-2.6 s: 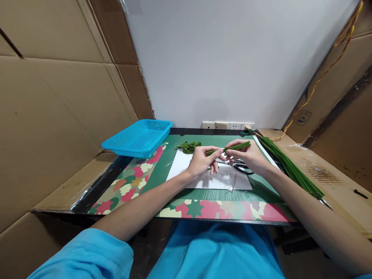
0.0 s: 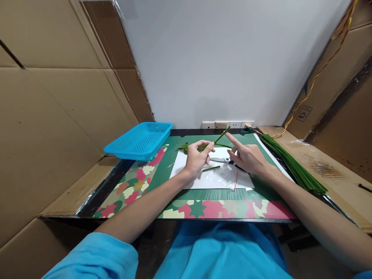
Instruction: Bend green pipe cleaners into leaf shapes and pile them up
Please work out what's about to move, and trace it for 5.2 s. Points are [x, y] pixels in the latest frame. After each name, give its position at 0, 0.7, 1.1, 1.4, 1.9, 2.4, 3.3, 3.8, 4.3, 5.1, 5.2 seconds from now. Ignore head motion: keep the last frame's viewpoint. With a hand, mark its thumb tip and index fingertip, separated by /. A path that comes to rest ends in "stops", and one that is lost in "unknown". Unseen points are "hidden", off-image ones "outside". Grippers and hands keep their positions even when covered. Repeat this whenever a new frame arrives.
green pipe cleaner: [214, 144] [218, 147] [219, 148] [221, 150] [222, 154] [223, 155] [221, 150] stops
left hand: [217, 141]/[214, 146] [221, 146]/[218, 150] [224, 150]/[219, 154] [225, 150]/[219, 154] [224, 152]/[220, 157] [226, 152]/[221, 157] [224, 149]/[218, 153] [223, 149]/[219, 152] [222, 149]/[218, 152] [224, 152]/[221, 155] [222, 152]/[221, 154]
right hand: [230, 151]/[225, 134] [225, 151]/[222, 152] [224, 153]/[219, 154] [228, 151]/[224, 152] [229, 155]/[224, 154] [227, 154]/[222, 156] [226, 153]/[219, 150] [220, 149]/[221, 156] [226, 150]/[225, 153] [222, 151]/[223, 158] [221, 151]/[222, 159]

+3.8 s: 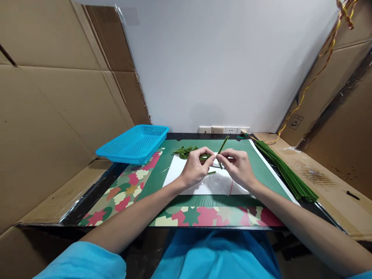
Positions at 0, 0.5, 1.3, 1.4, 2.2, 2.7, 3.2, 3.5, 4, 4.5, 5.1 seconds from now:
green pipe cleaner: [217, 156] [216, 155] [218, 157] [218, 157] [217, 156] [216, 157] [214, 162] [215, 159] [216, 155] [215, 156] [216, 181]
left hand: [220, 156]/[216, 158] [218, 155]/[215, 158] [220, 158]/[217, 161] [219, 158]/[217, 160] [223, 161]/[219, 162] [216, 152]/[213, 156] [220, 155]/[217, 160] [217, 151]/[213, 155] [221, 158]/[219, 157] [222, 159]/[219, 158] [220, 179]/[220, 182]
right hand: [216, 156]/[218, 162] [223, 156]/[222, 159] [219, 157]/[220, 164] [217, 157]/[219, 165] [219, 158]/[218, 161] [218, 160]/[218, 166] [215, 166]/[219, 175] [215, 160]/[218, 166] [221, 154]/[221, 157] [221, 157]/[219, 159] [222, 182]/[218, 185]

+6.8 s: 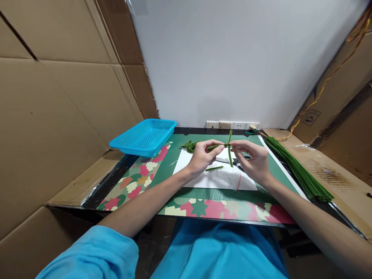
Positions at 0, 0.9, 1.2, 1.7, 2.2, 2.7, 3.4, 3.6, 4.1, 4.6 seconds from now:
green pipe cleaner: [227, 146] [228, 149] [228, 150] [228, 150] [227, 159] [226, 158] [224, 157] [227, 155] [226, 150] [229, 151]
left hand: [226, 146]/[226, 147] [228, 153]/[227, 155] [231, 152]/[226, 152] [230, 150]/[226, 154] [229, 158]/[226, 161] [228, 158]/[224, 160] [230, 155]/[227, 161] [234, 158]/[226, 160] [231, 152]/[226, 157] [229, 155]/[226, 159]
right hand: [234, 148]/[230, 146] [229, 149]/[230, 152] [228, 149]/[230, 154] [234, 152]/[227, 149] [230, 159]/[228, 157] [230, 158]/[228, 159] [234, 153]/[229, 155] [232, 155]/[226, 157] [230, 154]/[227, 155] [229, 151]/[230, 159]

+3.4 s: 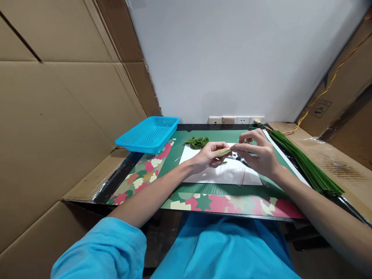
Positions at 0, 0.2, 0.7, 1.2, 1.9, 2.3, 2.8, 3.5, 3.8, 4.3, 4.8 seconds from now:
green pipe cleaner: [227, 151] [230, 149] [230, 145] [232, 146] [233, 146] [232, 147] [237, 143] [231, 147] [230, 150] [232, 148] [233, 148]
left hand: [234, 149]/[230, 155] [237, 152]/[229, 154] [234, 146]/[230, 152] [232, 149]/[229, 153] [235, 146]/[229, 153] [233, 146]/[229, 153] [231, 144]/[224, 150] [232, 145]/[227, 148] stops
right hand: [237, 147]/[232, 149] [235, 150]/[230, 152] [234, 149]/[230, 150] [233, 145]/[234, 153] [233, 146]/[235, 152] [231, 147]/[238, 153] [235, 143]/[245, 150] [230, 150]/[230, 153] [229, 150]/[231, 153] [231, 148]/[234, 151] [232, 147]/[235, 149]

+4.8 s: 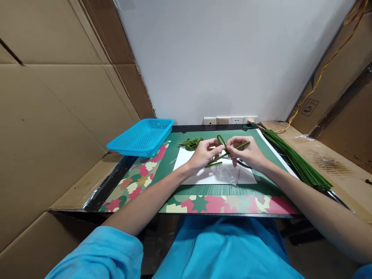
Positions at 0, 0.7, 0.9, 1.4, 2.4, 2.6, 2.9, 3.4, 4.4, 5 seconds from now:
green pipe cleaner: [226, 149] [223, 145] [222, 149] [223, 156] [222, 155] [222, 155] [221, 155] [222, 156] [230, 138] [228, 142]
left hand: [227, 147]/[221, 151] [226, 145]/[222, 146] [228, 150]/[224, 152] [226, 158]/[222, 164] [227, 161]/[225, 163] [230, 160]/[222, 166] [227, 160]/[223, 167] [226, 159]/[215, 167] [226, 146]/[222, 144] [227, 149]/[222, 148]
right hand: [225, 148]/[228, 150] [226, 150]/[225, 151] [226, 151]/[228, 154] [225, 158]/[228, 165] [225, 155]/[229, 160] [223, 155]/[228, 157] [222, 157]/[227, 158] [221, 158]/[225, 160] [230, 140]/[231, 146] [224, 151]/[228, 157]

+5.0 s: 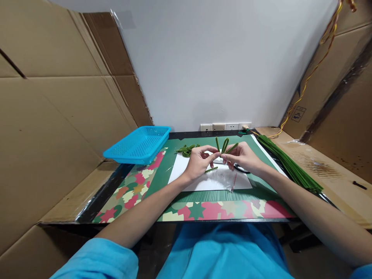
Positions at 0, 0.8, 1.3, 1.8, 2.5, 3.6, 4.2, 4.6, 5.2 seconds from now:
green pipe cleaner: [224, 149] [226, 154] [226, 152] [228, 152] [232, 150] [230, 151] [232, 150] [230, 152] [219, 146]
left hand: [223, 155]/[219, 154] [227, 160]/[224, 166] [227, 159]/[225, 164] [229, 161]/[223, 169] [230, 160]/[225, 170] [225, 159]/[226, 170] [229, 158]/[225, 166] [230, 163]/[223, 167] [223, 152]/[222, 154]
right hand: [220, 158]/[224, 163] [219, 165]/[229, 170] [220, 159]/[225, 165] [221, 155]/[228, 163] [225, 146]/[233, 161] [224, 147]/[232, 161] [225, 147]/[233, 160] [223, 150]/[231, 160] [223, 149]/[224, 150]

